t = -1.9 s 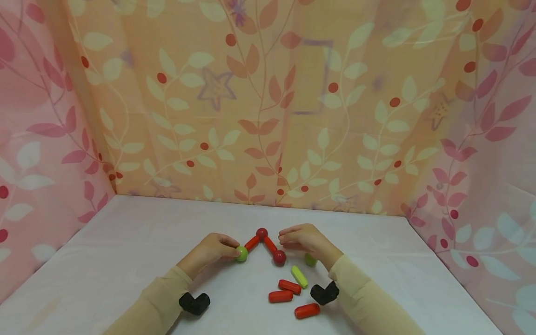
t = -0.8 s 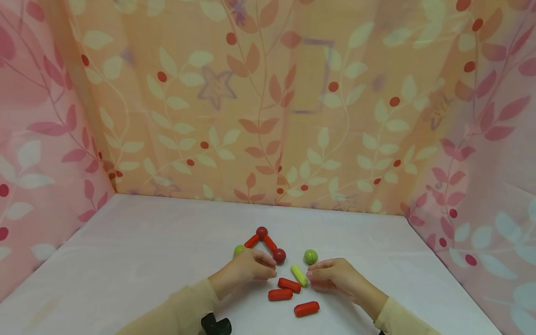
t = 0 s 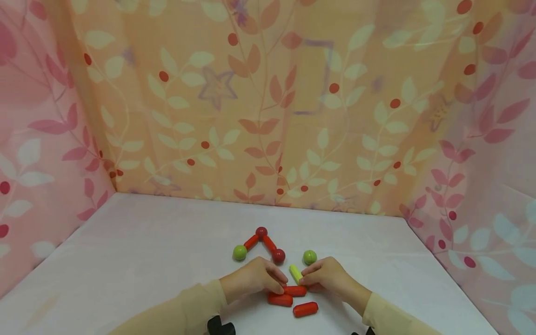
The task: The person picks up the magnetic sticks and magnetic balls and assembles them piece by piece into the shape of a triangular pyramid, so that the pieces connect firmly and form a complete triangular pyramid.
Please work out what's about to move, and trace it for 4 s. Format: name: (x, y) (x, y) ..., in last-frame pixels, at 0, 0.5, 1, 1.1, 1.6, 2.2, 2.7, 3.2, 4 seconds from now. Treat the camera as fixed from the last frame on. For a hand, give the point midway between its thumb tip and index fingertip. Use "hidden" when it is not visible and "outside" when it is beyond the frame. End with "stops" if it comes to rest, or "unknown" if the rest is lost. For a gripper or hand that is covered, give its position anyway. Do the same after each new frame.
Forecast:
yellow-green magnetic stick: (296, 274) (287, 273) (271, 270) (270, 270) (263, 262) (263, 257) stops
left hand: (284, 290) (263, 272) (264, 268) (263, 268) (256, 264) (256, 261) (249, 258) (237, 246) (240, 249)
right hand: (299, 282) (290, 279) (275, 275) (275, 273) (281, 253) (277, 253) stops

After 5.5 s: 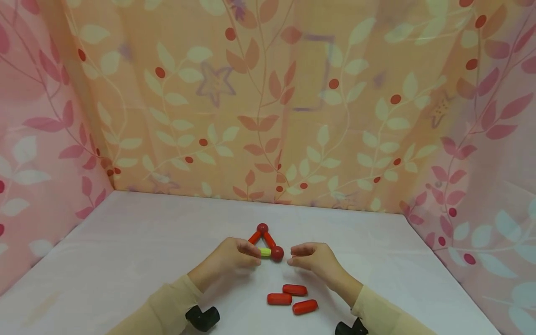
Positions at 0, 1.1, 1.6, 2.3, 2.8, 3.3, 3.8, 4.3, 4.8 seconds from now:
red magnetic stick: (295, 289) (294, 290) (293, 290) (292, 289) (285, 254) (279, 238) stops
red magnetic stick: (279, 299) (282, 300) (274, 303) (254, 274) (251, 241) stops
left hand: (258, 261) (278, 303) (270, 307) (248, 278) (245, 248) (248, 238) (249, 236) (250, 238) (250, 241)
right hand: (288, 258) (292, 287) (292, 290) (292, 290) (282, 255) (279, 239) stops

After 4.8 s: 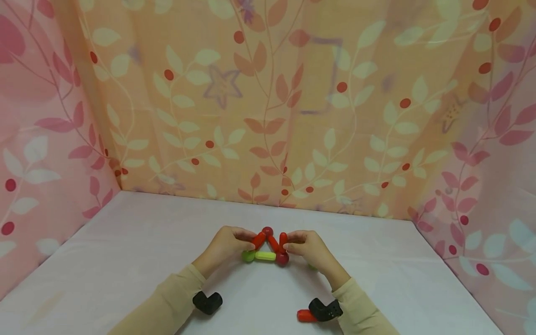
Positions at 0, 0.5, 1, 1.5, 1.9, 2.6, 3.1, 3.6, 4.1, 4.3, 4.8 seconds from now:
red magnetic stick: (308, 315) (308, 315) (308, 315) (308, 315) (308, 315) (308, 315) (310, 317) (307, 314) (296, 279) (294, 255) (291, 229)
left hand: (254, 244) (254, 245) (255, 245) (255, 246) (255, 247) (247, 251) (247, 255) stops
right hand: (283, 244) (283, 244) (282, 245) (281, 246) (282, 247) (297, 278) (310, 311) (308, 316) (295, 280) (292, 257) (290, 229)

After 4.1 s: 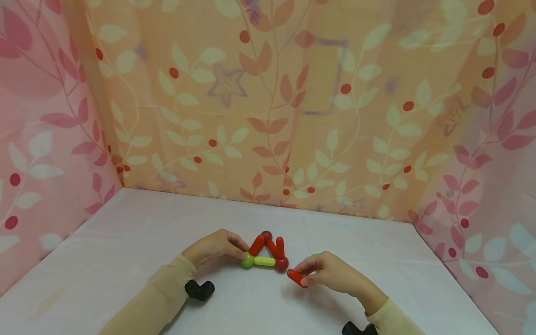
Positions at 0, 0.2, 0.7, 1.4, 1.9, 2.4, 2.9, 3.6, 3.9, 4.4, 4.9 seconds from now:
red magnetic stick: (297, 278) (296, 255) (293, 229) (274, 225) (269, 230) (268, 231) (268, 230) (268, 231) stops
left hand: (246, 257) (246, 257) (246, 257) (247, 256) (247, 257) (247, 257) (246, 232) (270, 225) (267, 228) (261, 243) (254, 248)
right hand: (296, 280) (294, 257) (292, 229) (273, 225) (268, 230) (268, 230) (278, 229) (277, 243) (277, 244) (274, 246) (275, 242)

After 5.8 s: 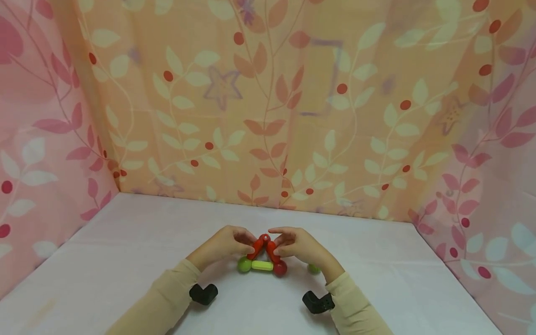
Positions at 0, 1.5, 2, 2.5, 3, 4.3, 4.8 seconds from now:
left hand: (255, 249) (259, 246) (259, 247) (259, 247) (252, 248) (247, 257) (247, 257)
right hand: (270, 244) (267, 246) (267, 247) (267, 247) (271, 250) (292, 244) (312, 256)

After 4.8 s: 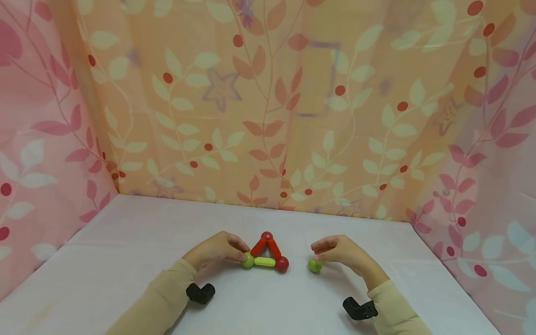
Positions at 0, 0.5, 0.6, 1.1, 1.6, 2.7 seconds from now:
green magnetic ball: (315, 265) (311, 267) (307, 265) (287, 240) (275, 232) (267, 232)
right hand: (312, 255) (309, 265) (307, 263) (287, 239) (275, 229) (266, 230)

